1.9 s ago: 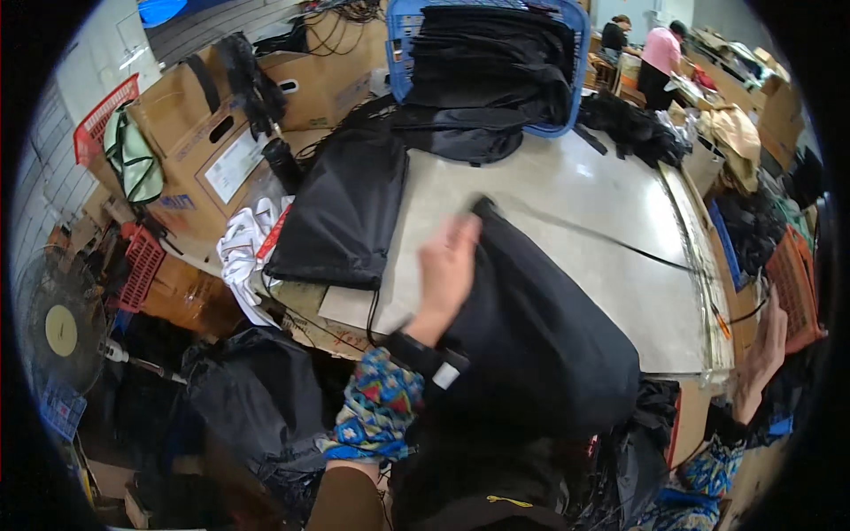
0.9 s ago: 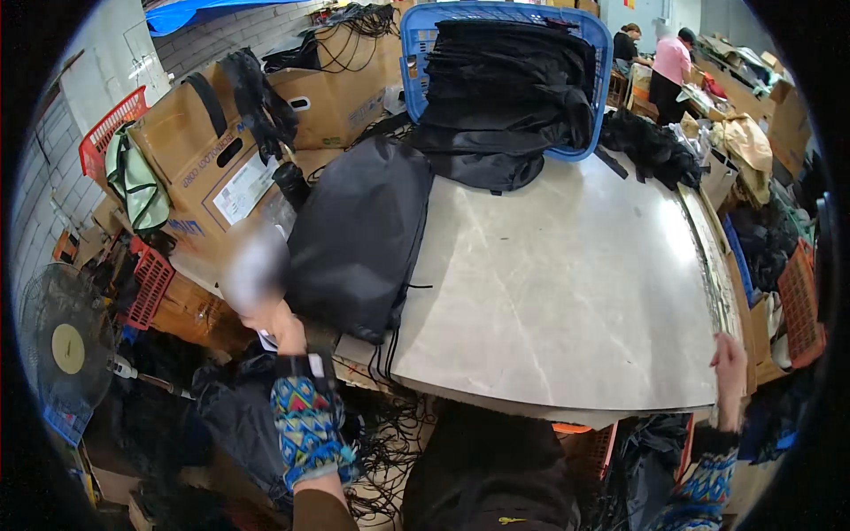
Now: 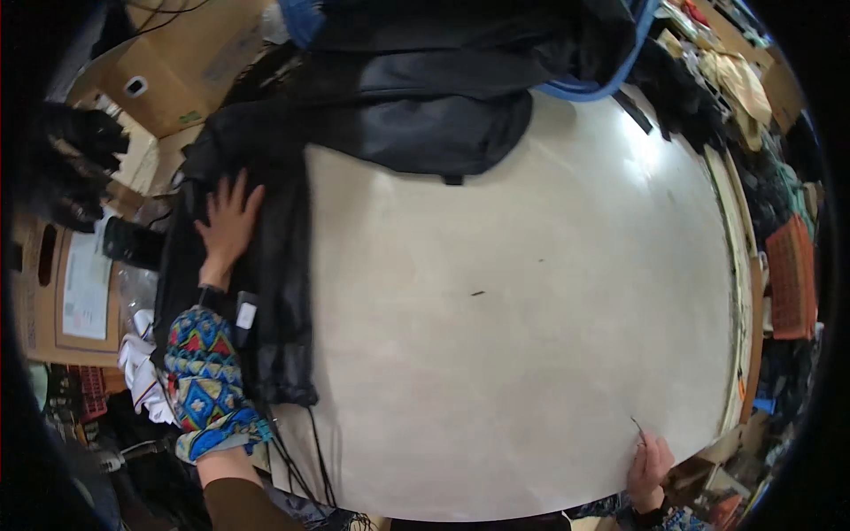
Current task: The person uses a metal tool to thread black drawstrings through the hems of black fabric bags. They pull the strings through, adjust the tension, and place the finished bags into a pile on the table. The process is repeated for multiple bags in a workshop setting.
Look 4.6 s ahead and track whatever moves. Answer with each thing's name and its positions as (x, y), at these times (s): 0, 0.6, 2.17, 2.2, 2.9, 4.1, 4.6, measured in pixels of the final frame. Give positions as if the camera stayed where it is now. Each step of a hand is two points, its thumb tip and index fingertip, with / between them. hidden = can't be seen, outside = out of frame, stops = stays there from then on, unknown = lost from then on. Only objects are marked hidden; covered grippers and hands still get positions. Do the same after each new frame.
metal wire threading tool: (640, 430) (675, 480) hidden hidden hidden hidden outside
black drawstring: hidden hidden (505, 403) (505, 403) hidden (555, 437) outside
left hand: (260, 201)/(243, 177) (338, 363)/(353, 319) (638, 454)/(683, 427) (639, 457)/(684, 431) (597, 454)/(652, 433) (634, 452)/(674, 423) (598, 529)/outside
right hand: (646, 448)/(646, 436) (620, 479)/(627, 460) (501, 425)/(504, 426) (499, 421)/(503, 423) (516, 409)/(517, 411) (523, 464)/(518, 460) outside

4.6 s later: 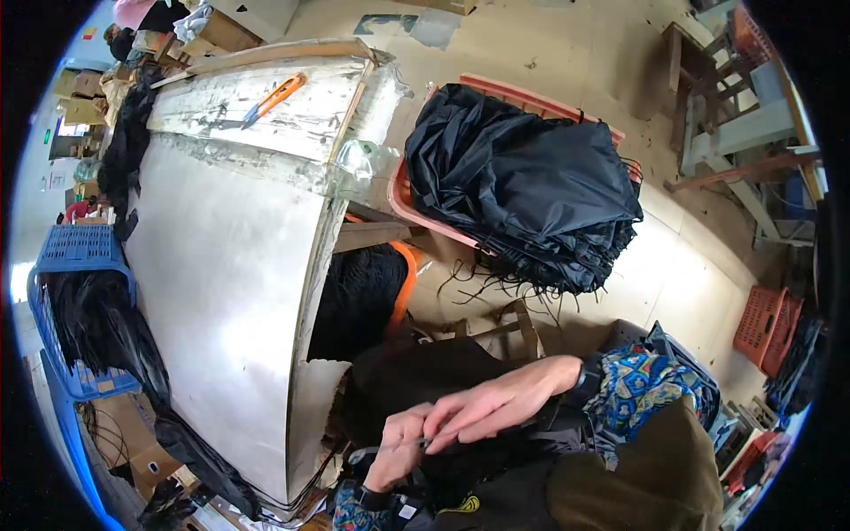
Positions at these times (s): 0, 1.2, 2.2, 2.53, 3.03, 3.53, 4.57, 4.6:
metal wire threading tool: (392, 445) (399, 415) (281, 468) (326, 470) (339, 474) (346, 470) (195, 404) (200, 391)
black drawstring: (428, 442) (351, 481) (307, 504) (295, 508) (294, 508) (304, 505) (180, 422) (187, 411)
left hand: (421, 413)/(443, 419) (335, 487)/(345, 480) (321, 492)/(316, 478) (304, 496)/(301, 489) (309, 498)/(301, 490) (310, 502)/(298, 484) (270, 402)/(272, 386) (254, 403)/(253, 384)
right hand: (464, 436)/(435, 447) (411, 412)/(400, 404) (324, 485)/(299, 476) (360, 481)/(348, 475) (373, 480)/(353, 477) (385, 469)/(349, 473) (218, 430)/(237, 429) (217, 413)/(235, 415)

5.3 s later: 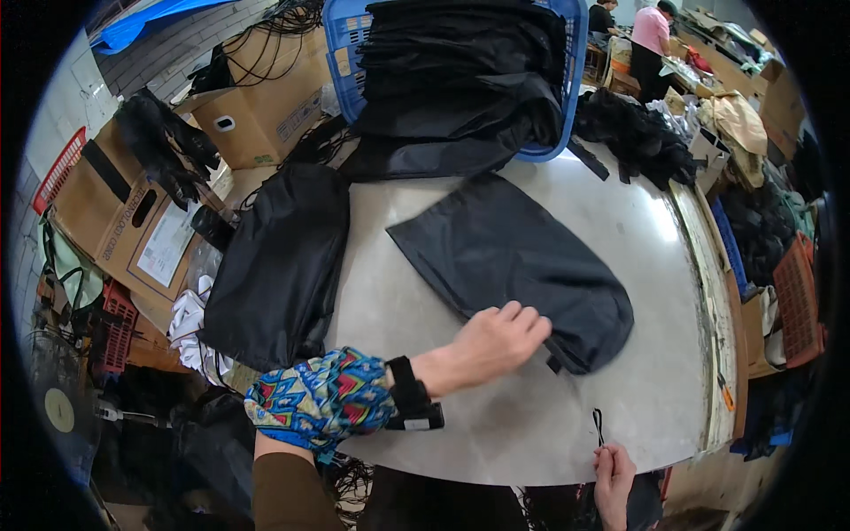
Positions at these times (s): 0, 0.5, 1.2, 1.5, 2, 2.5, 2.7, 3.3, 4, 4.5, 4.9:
black fabric bag: (515, 265) (555, 395) (611, 462) (611, 462) (587, 458) (521, 453) (536, 461) (518, 484) (471, 492) (443, 511) (571, 484)
metal wire threading tool: (600, 435) (594, 470) (548, 448) (564, 442) (540, 446) (559, 464) (546, 466) (523, 518) outside (484, 525) (514, 520)
black drawstring: (598, 422) (593, 459) (540, 439) (557, 433) (531, 441) (561, 450) (546, 457) (519, 511) (489, 488) (478, 517) (520, 515)
left hand: (522, 338)/(537, 323) (519, 272)/(532, 234) (437, 439)/(427, 427) (467, 434)/(464, 429) (470, 441)/(467, 436) (503, 474)/(490, 487) (514, 491)/(515, 494) (490, 483)/(499, 487) (433, 456)/(437, 465) (407, 444)/(437, 464) (514, 516)/(500, 509)
right hand: (606, 451)/(599, 456) (599, 488)/(592, 490) (561, 468)/(562, 462) (577, 460)/(578, 453) (561, 462)/(560, 450) (541, 488)/(551, 478) (519, 496)/(536, 482) outside/(533, 530) outside outside (517, 525)/(508, 527)

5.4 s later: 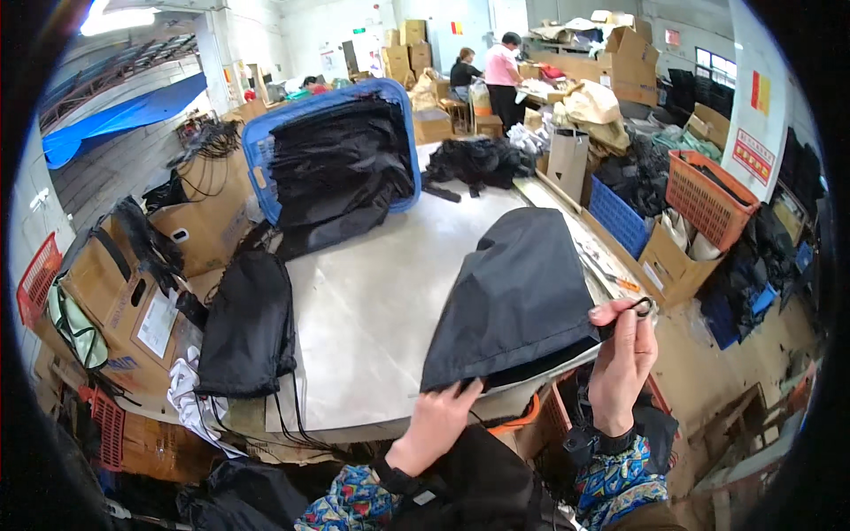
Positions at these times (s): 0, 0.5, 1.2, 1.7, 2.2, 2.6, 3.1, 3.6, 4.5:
black fabric bag: (511, 303) (404, 317) (399, 336) (401, 346) (401, 345) (348, 345) (397, 365) (428, 347) (454, 396)
metal wire threading tool: (643, 308) (562, 354) (466, 393) (465, 416) (458, 416) (524, 412) (464, 452) (454, 435) hidden
black drawstring: (643, 304) (502, 387) (469, 390) (464, 398) (466, 398) (460, 383) (310, 419) (333, 383) (656, 341)
left hand: (461, 401)/(478, 380) (361, 390)/(365, 376) (449, 396)/(440, 401) (437, 393)/(446, 399) (441, 399)/(443, 411) (410, 384)/(418, 397) (410, 425)/(424, 449) (416, 405)/(419, 418) (362, 395)/(347, 382)
right hand: (632, 312)/(615, 305) (701, 379)/(697, 374) (467, 398)/(465, 395) (479, 426)/(477, 415) (467, 425)/(464, 409) (554, 417)/(545, 410) (468, 450)/(465, 456) (471, 447)/(465, 451) (765, 290)/(757, 273)

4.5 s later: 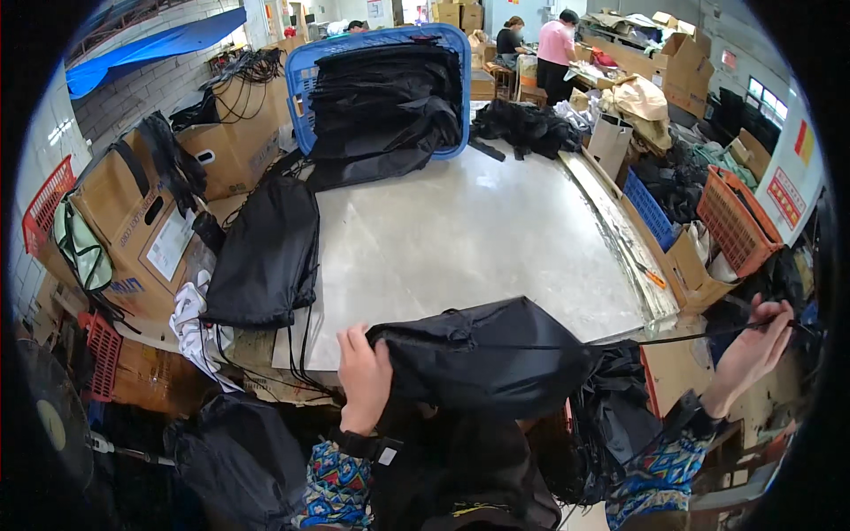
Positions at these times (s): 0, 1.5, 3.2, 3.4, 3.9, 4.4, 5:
black fabric bag: (478, 356) (404, 260) (402, 272) stops
metal wire threading tool: hidden (451, 339) (571, 286) (558, 274) (532, 270) stops
black drawstring: (677, 339) (335, 261) (288, 372) stops
left hand: (381, 341)/(367, 326) (349, 295)/(325, 261) (457, 350)/(456, 349) (485, 349)/(481, 341) (541, 355)/(555, 324) (531, 348)/(558, 323) (533, 346)/(558, 318)
right hand: (784, 316)/(780, 298) (475, 367)/(474, 353) (537, 326)/(536, 317) (524, 329)/(526, 322) (504, 419)/(505, 411) (504, 361)/(507, 342) (504, 395)/(504, 389)

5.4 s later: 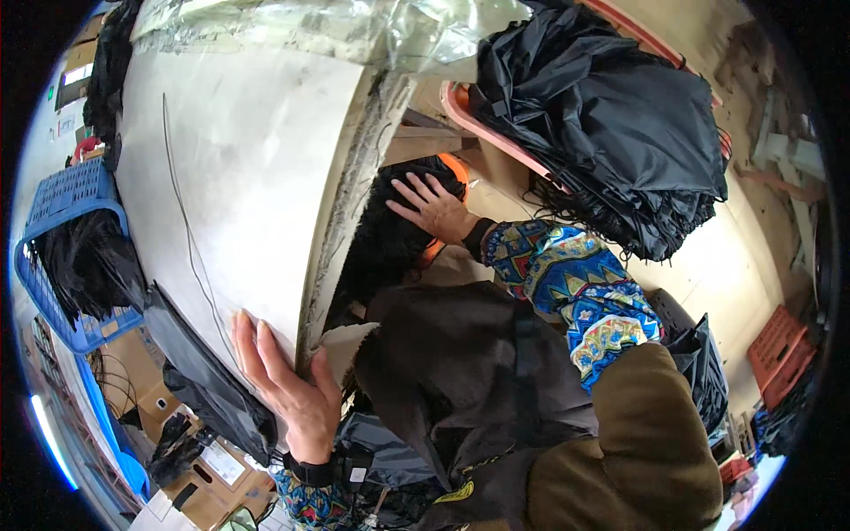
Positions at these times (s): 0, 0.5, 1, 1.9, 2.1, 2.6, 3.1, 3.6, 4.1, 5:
bundle of black drawstrings: (392, 232) (396, 231) (400, 270) outside outside (443, 478) (431, 469) (455, 436) (434, 437) (406, 530)
left hand: (309, 347)/(258, 323) (312, 345)/(260, 320) (315, 337)/(263, 312) (532, 413)/(554, 398) (471, 422)/(481, 404) outside/(426, 530) outside (471, 444)/(452, 412) (434, 400)/(406, 387) outside
right hand: (417, 217)/(393, 201) (424, 237)/(431, 233) (408, 307)/(411, 292) outside outside/(544, 509) (507, 441)/(488, 411) (409, 372)/(406, 369) (463, 485)/(456, 482) (451, 392)/(441, 346) (531, 382)/(527, 379)

